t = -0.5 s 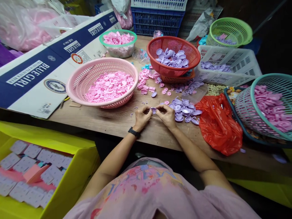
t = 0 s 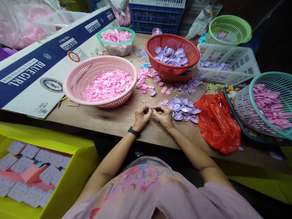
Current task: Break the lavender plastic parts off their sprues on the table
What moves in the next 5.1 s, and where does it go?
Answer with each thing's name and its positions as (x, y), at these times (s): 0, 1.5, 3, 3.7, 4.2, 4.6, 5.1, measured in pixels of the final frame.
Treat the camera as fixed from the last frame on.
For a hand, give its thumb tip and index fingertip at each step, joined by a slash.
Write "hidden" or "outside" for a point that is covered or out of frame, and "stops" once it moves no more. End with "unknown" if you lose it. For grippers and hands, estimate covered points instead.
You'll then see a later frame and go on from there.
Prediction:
small lavender plastic dish-shaped part: hidden hidden (145, 104) (153, 105) (155, 107) stops
left hand: (152, 109)/(151, 111) (158, 109)/(158, 106) (147, 104)/(142, 104) (156, 104)/(153, 102) (155, 106)/(155, 106) stops
right hand: (153, 109)/(153, 110) (176, 99)/(173, 100) (151, 114)/(149, 114) (159, 106)/(156, 104) (159, 107)/(158, 106) (157, 107)/(154, 108) (157, 107)/(154, 109)

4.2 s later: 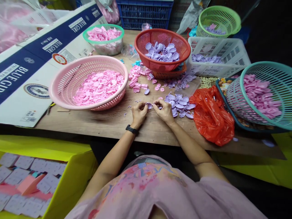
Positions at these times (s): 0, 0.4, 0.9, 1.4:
left hand: (149, 104)/(149, 105) (149, 105)/(150, 106) (149, 106)/(150, 106) (151, 111)/(153, 108)
right hand: (153, 105)/(152, 104) (151, 105)/(149, 107) (151, 106)/(149, 107) (154, 108)/(151, 110)

